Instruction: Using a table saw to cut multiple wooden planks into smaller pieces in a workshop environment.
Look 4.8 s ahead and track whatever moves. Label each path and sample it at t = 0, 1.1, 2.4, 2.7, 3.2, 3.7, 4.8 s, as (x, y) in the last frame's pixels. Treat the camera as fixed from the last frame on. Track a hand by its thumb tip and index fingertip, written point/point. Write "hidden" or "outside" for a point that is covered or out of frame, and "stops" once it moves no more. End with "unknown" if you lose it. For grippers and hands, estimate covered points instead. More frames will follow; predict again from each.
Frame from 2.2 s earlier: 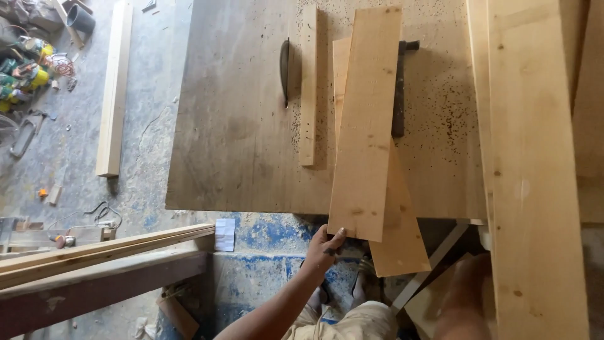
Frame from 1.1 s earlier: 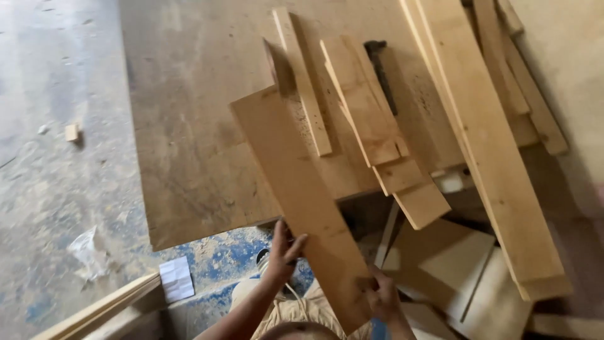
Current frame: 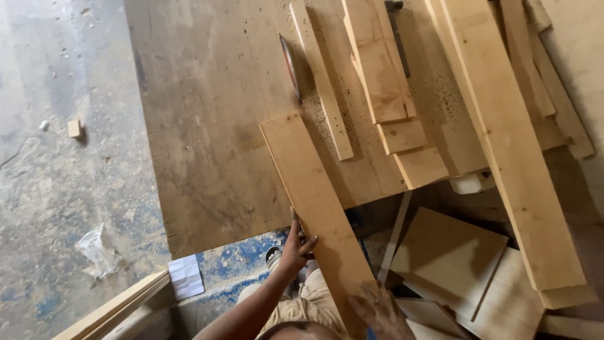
long pine plank: (319, 225) (326, 202) (314, 159) (312, 150) (308, 139) (304, 128) (299, 101)
left hand: (316, 235)/(291, 209) (320, 212)/(302, 179) (304, 169)/(290, 140) (310, 194)/(296, 161) (308, 186)/(297, 157) (307, 177)/(294, 149) (308, 177)/(294, 148)
right hand: (362, 320)/(352, 293) (372, 292)/(359, 267) (354, 245)/(339, 214) (350, 235)/(337, 207) (344, 233)/(334, 196) (357, 223)/(337, 187) (344, 198)/(331, 157)

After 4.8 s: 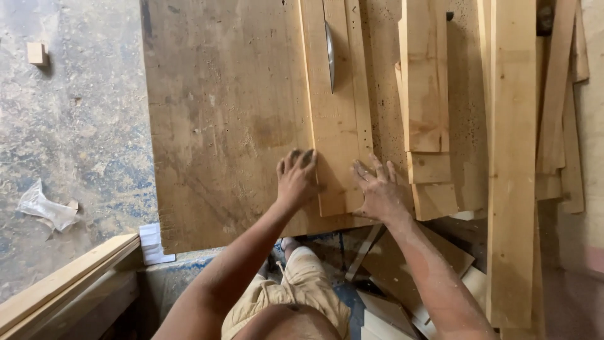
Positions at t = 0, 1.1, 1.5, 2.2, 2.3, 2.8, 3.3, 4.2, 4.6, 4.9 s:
long pine plank: (332, 102) (329, 63) (327, 47) (326, 30) (326, 29) (325, 20) (321, 12) (322, 2) outside outside
left hand: (324, 186)/(315, 151) (322, 185)/(313, 142) (321, 171)/(313, 127) (320, 150)/(311, 105) (319, 145)/(310, 101) (318, 130)/(308, 86) (314, 120)/(306, 76) (313, 99)/(304, 55) (283, 63)/(270, 35) (281, 62)/(261, 38)
right hand: (355, 214)/(352, 169) (351, 182)/(349, 135) (349, 168)/(348, 122) (349, 147)/(344, 99) (349, 143)/(344, 96) (347, 129)/(346, 94) (347, 120)/(349, 84) (342, 101)/(343, 59) (350, 87)/(340, 47) (354, 80)/(340, 42)

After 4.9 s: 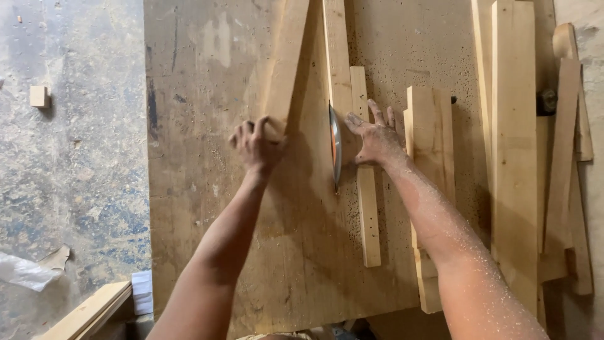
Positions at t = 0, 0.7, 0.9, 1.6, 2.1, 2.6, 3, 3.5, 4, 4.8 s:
long pine plank: (287, 61) (260, 79) (260, 79) (263, 72) (263, 71) (255, 74) (254, 163) (274, 211) (297, 250) (467, 188)
long narrow pine strip: (338, 74) (337, 52) (338, 50) (335, 9) outside (456, 146) (468, 185) (479, 214) stops
short reddish-grained plank: (431, 151) (431, 151) (431, 151) (431, 151) (431, 151) (431, 151) (431, 151) (431, 151) (431, 151) (418, 155)
left hand: (287, 141)/(268, 120) (254, 180)/(228, 157) (255, 180)/(228, 156) (253, 178)/(226, 157) (250, 174)/(221, 151) (249, 178)/(222, 162) (258, 279)/(231, 262) outside/(283, 317) (276, 308)/(278, 299) (250, 295)/(249, 282)
right hand: (360, 161)/(347, 123) (352, 139)/(344, 99) (351, 132)/(344, 91) (338, 80)/(340, 46) (365, 44)/(375, 19) (455, 211)/(477, 199) (463, 251)/(481, 240) (369, 339)/(370, 315) outside/(343, 339) (414, 237)/(471, 215)

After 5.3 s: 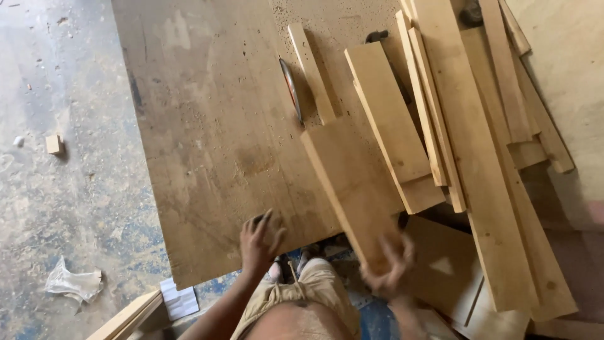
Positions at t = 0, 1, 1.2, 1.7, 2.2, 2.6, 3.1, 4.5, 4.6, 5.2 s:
short reddish-grained plank: (353, 194) (323, 193) (322, 191) (315, 166) (311, 154) (308, 144) (307, 137) (299, 112) (298, 110) (296, 96)
left hand: (283, 230)/(270, 212) (313, 205)/(301, 175) (312, 201)/(300, 171) (304, 176)/(291, 148) (320, 228)/(304, 182) (314, 215)/(300, 171) (312, 206)/(299, 165) (300, 176)/(289, 139) (298, 172)/(288, 136) (296, 157)/(283, 122)
right hand: (365, 261)/(383, 231) (361, 263)/(349, 224) (359, 254)/(347, 218) (352, 225)/(338, 191) (346, 216)/(334, 178) (341, 206)/(330, 167) (343, 199)/(329, 161) (333, 168)/(319, 131) (332, 165)/(318, 129) (327, 148)/(315, 116)

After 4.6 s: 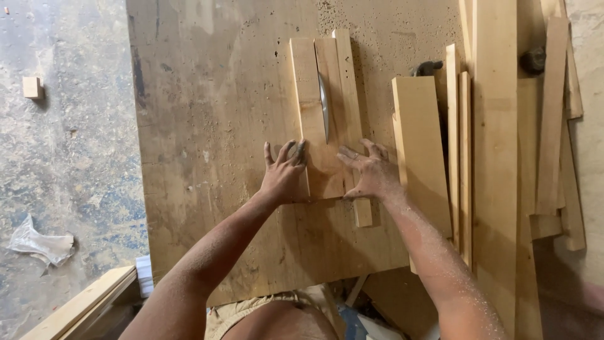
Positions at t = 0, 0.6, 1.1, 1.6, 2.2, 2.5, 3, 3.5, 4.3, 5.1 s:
short reddish-grained plank: (319, 119) (319, 100) (317, 91) (316, 81) (315, 69) (301, 49) (281, 25) (252, 47) (251, 46) (248, 41)
short narrow pine strip: hidden hidden hidden hidden hidden (329, 62) (331, 53) (326, 36) (323, 1) outside
left hand: (310, 203)/(306, 159) (310, 184)/(304, 141) (305, 174)/(302, 131) (300, 160)/(301, 119) (301, 154)/(299, 107) (288, 126)/(286, 89) (276, 107)/(263, 89) (252, 127)/(232, 103) (251, 126)/(232, 104) (245, 122)/(226, 103)
right hand: (347, 200)/(340, 157) (346, 181)/(341, 141) (340, 171)/(342, 135) (344, 161)/(340, 123) (341, 149)/(339, 114) (342, 145)/(339, 108) (350, 128)/(337, 91) (346, 113)/(332, 76) (332, 76)/(328, 33) (373, 30)/(378, 25)

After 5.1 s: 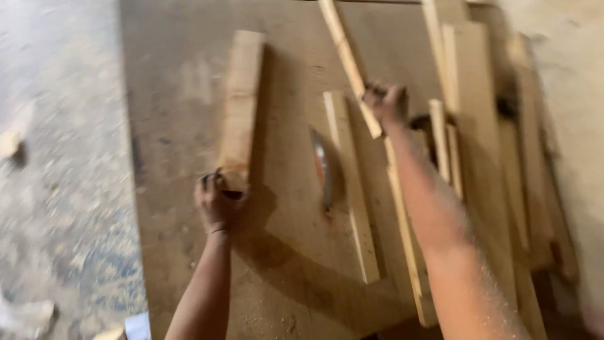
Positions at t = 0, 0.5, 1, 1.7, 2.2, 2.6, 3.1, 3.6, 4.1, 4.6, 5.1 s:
short reddish-grained plank: (241, 109) (229, 100) (353, 232) (442, 160) stops
short narrow pine strip: (349, 64) (480, 187) stops
short smooth pale plank: (416, 199) (416, 199) (416, 199) (411, 202) (441, 215) (342, 319) (337, 298) (336, 288) (333, 276) (331, 259) (331, 241)
left hand: (243, 189)/(222, 174) (229, 180)/(210, 167) outside outside/(223, 322) outside/(233, 322) outside/(298, 313) (325, 315)/(312, 276) (330, 321)/(316, 268) (326, 304)/(313, 253) (315, 283)/(314, 238) (319, 270)/(314, 235)
right hand: (362, 94)/(366, 89) (512, 253)/(506, 252) outside/(369, 316) (402, 271)/(442, 242) (475, 292)/(486, 291) outside outside outside outside/(364, 323) outside/(363, 309) (366, 338)/(359, 288)

